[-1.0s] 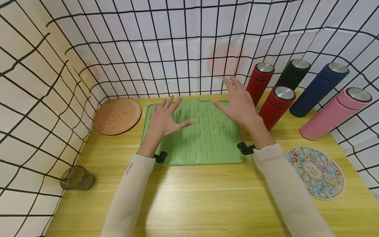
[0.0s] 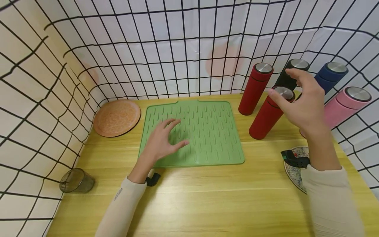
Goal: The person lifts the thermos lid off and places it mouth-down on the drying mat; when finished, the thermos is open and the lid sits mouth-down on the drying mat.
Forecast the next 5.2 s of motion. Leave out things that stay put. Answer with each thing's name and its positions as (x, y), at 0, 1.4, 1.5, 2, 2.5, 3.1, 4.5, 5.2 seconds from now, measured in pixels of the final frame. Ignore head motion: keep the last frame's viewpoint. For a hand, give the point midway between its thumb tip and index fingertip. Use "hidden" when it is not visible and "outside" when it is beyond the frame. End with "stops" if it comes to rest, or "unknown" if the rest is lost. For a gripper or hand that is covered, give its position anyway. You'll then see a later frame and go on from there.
red thermos body: (266, 118) (263, 124) (260, 125) (235, 135) (223, 142) (220, 143) (224, 142) (223, 145)
red thermos lid with steel top: (284, 95) (262, 102) (256, 106) (216, 127) (202, 136) (201, 140) stops
left hand: (187, 130) (209, 126) (210, 126) (212, 129) (208, 136) (208, 139) (210, 139) (208, 142)
right hand: (280, 81) (261, 111) (256, 115) (228, 134) (215, 142) (212, 145) stops

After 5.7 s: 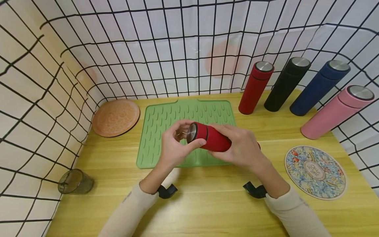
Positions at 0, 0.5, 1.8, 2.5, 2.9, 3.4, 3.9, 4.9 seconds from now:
red thermos body: (219, 140) (225, 151) (226, 148) (222, 142) (222, 146) (222, 139) (239, 131) (261, 120)
red thermos lid with steel top: (197, 133) (202, 148) (203, 144) (199, 136) (198, 140) (190, 129) (169, 117) (154, 107)
left hand: (202, 131) (207, 149) (206, 144) (205, 137) (202, 139) (195, 127) (174, 116) (160, 105)
right hand: (212, 140) (215, 151) (216, 148) (213, 142) (213, 145) (217, 138) (234, 125) (264, 109)

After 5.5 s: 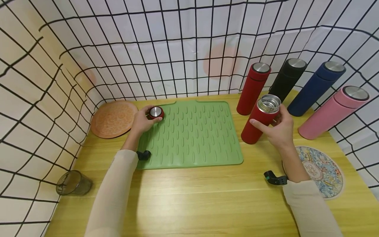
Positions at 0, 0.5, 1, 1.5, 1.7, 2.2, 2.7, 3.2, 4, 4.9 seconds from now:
red thermos body: (250, 93) (250, 93) (250, 93) (250, 93) (250, 93) (250, 93) (250, 94) (251, 94) (246, 77) (220, 137)
red thermos lid with steel top: (260, 71) (260, 71) (260, 71) (260, 71) (260, 71) (260, 71) (260, 71) (261, 71) (254, 63) (200, 134)
left hand: (160, 112) (161, 113) (161, 113) (161, 114) (167, 118) (185, 130) (201, 134) (207, 131) (207, 123) (205, 133)
right hand: (263, 110) (263, 110) (279, 104) (287, 82) (282, 77) (272, 70) (264, 72) (260, 73) (253, 69) (206, 136)

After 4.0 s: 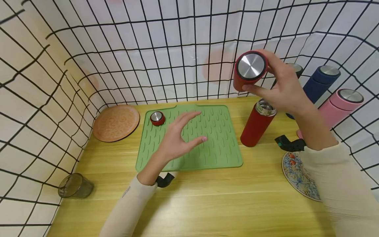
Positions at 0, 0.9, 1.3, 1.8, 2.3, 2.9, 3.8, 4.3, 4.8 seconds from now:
red thermos body: (243, 81) (219, 139) (218, 144) (219, 146) (218, 147) (220, 146) (217, 143) (218, 145) (212, 152)
red thermos lid with steel top: (250, 67) (199, 136) (199, 141) (194, 141) (195, 142) (196, 143) (195, 139) (194, 141) (191, 147)
left hand: (207, 125) (204, 135) (205, 139) (199, 140) (199, 141) (202, 142) (201, 138) (201, 140) (199, 143)
right hand: (250, 73) (205, 138) (205, 144) (208, 145) (208, 147) (210, 146) (209, 144) (209, 146) (202, 153)

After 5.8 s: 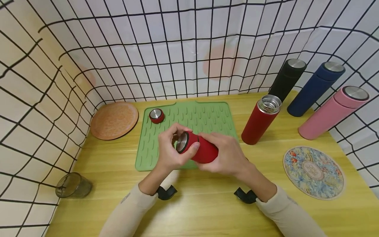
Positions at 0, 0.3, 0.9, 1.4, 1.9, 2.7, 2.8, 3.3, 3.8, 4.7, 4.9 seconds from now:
red thermos body: (207, 150) (211, 146) (222, 148) (222, 144) (217, 136) (222, 144) (221, 142) (221, 142) (223, 148) (225, 147) (224, 143)
red thermos lid with steel top: (187, 143) (189, 138) (199, 141) (201, 139) (197, 127) (198, 138) (197, 135) (198, 135) (200, 141) (202, 141) (201, 136)
left hand: (197, 137) (198, 133) (203, 140) (203, 138) (200, 126) (202, 137) (201, 134) (201, 133) (203, 141) (200, 139) (199, 134)
right hand: (200, 149) (202, 142) (209, 149) (209, 144) (208, 137) (210, 144) (209, 142) (211, 142) (210, 147) (213, 145) (212, 142)

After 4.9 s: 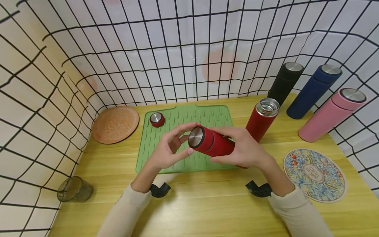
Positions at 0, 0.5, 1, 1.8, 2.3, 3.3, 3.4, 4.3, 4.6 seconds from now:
red thermos body: (223, 146) (221, 146) (222, 148) (222, 150) (223, 146) (218, 145) (218, 145) (233, 121) (250, 93)
red thermos lid with steel top: (200, 139) (198, 136) (199, 140) (198, 144) (199, 139) (190, 130) (189, 129) (179, 115) (178, 115)
left hand: (198, 137) (197, 135) (201, 139) (201, 142) (201, 138) (192, 128) (191, 127) (182, 115) (181, 114)
right hand: (211, 145) (209, 144) (209, 146) (210, 148) (211, 144) (209, 140) (209, 140) (236, 113) (255, 82)

